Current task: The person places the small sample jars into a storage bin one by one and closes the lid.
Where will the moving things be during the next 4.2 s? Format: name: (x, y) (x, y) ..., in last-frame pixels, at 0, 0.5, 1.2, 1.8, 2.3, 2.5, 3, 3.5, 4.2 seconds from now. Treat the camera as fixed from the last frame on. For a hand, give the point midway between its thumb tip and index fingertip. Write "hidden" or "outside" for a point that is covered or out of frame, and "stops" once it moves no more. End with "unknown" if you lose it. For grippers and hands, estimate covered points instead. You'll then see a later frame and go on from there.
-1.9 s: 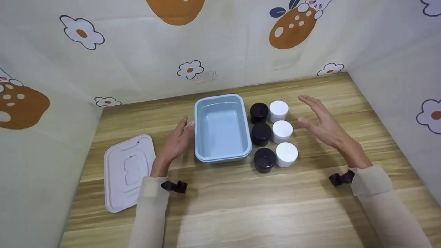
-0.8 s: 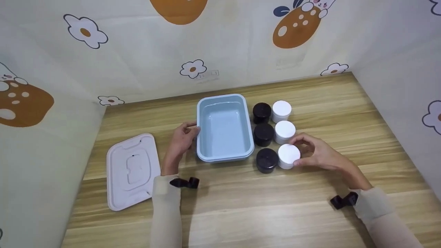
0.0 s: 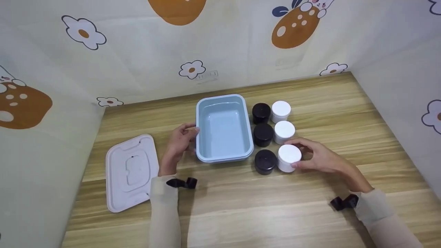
white sample jar: (289, 158) (288, 145) (272, 124) (256, 115) (239, 113) (234, 111) (226, 107) (215, 107) (209, 111)
right hand: (286, 158) (286, 144) (269, 122) (254, 113) (235, 112) (231, 109) (222, 105) (211, 105) (206, 111)

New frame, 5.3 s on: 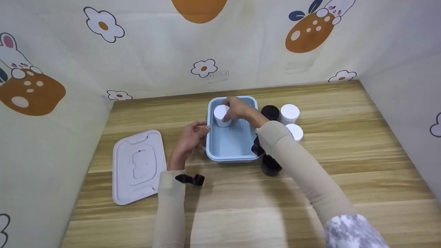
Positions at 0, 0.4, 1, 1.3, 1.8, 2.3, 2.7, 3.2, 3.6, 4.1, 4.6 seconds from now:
white sample jar: (289, 114) (289, 114) (289, 114) (289, 114) (289, 114) (289, 114) (289, 114) (291, 113) (291, 113) (294, 109) (298, 105)
right hand: (221, 114) (221, 107) (236, 105) (251, 102) (274, 103) (290, 100) (289, 107) (288, 114) (287, 114) (291, 110) (293, 107)

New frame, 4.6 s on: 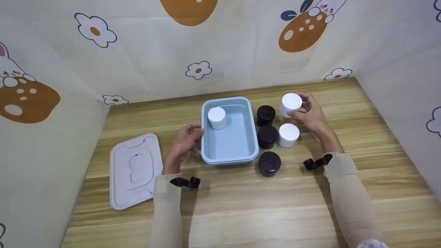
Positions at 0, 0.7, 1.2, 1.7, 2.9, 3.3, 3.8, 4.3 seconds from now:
white sample jar: (291, 105) (281, 102) (271, 107) (258, 112) (228, 125) (222, 131) (220, 134) (219, 135)
right hand: (289, 106) (281, 104) (269, 106) (257, 111) (227, 125) (221, 130) (219, 134) (220, 136)

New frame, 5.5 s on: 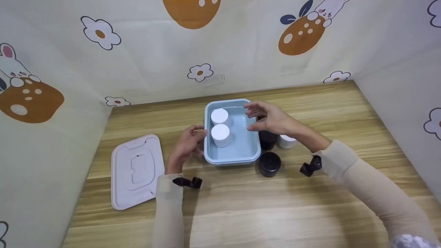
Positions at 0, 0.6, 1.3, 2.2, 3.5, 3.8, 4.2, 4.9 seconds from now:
white sample jar: (287, 141) (287, 141) (287, 141) (288, 136) (293, 125) (290, 120) (282, 117) (255, 117)
right hand: (243, 120) (268, 125) (287, 130) (287, 136) (289, 125) (287, 121) (279, 117) (253, 117)

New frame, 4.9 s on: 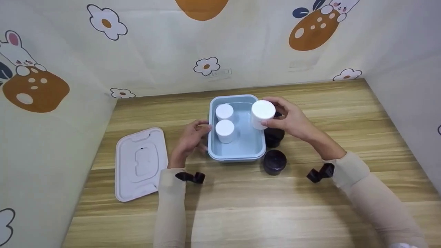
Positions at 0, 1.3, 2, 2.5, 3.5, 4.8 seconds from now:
white sample jar: (263, 114) (227, 140) (226, 145) stops
right hand: (260, 114) (224, 141) (225, 147) (226, 147) (259, 137) (273, 161)

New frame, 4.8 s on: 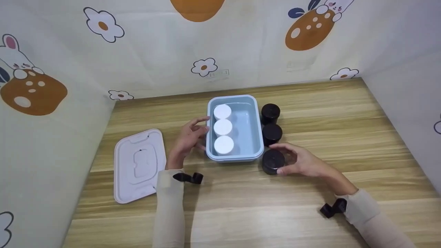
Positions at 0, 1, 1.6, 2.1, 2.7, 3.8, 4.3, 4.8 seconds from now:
black sample jar: (274, 161) (277, 160) (274, 149) (268, 135) (259, 114) (240, 105) (238, 108) (237, 110)
right hand: (271, 161) (274, 160) (272, 149) (265, 134) (256, 114) (237, 105) (236, 108) (237, 111)

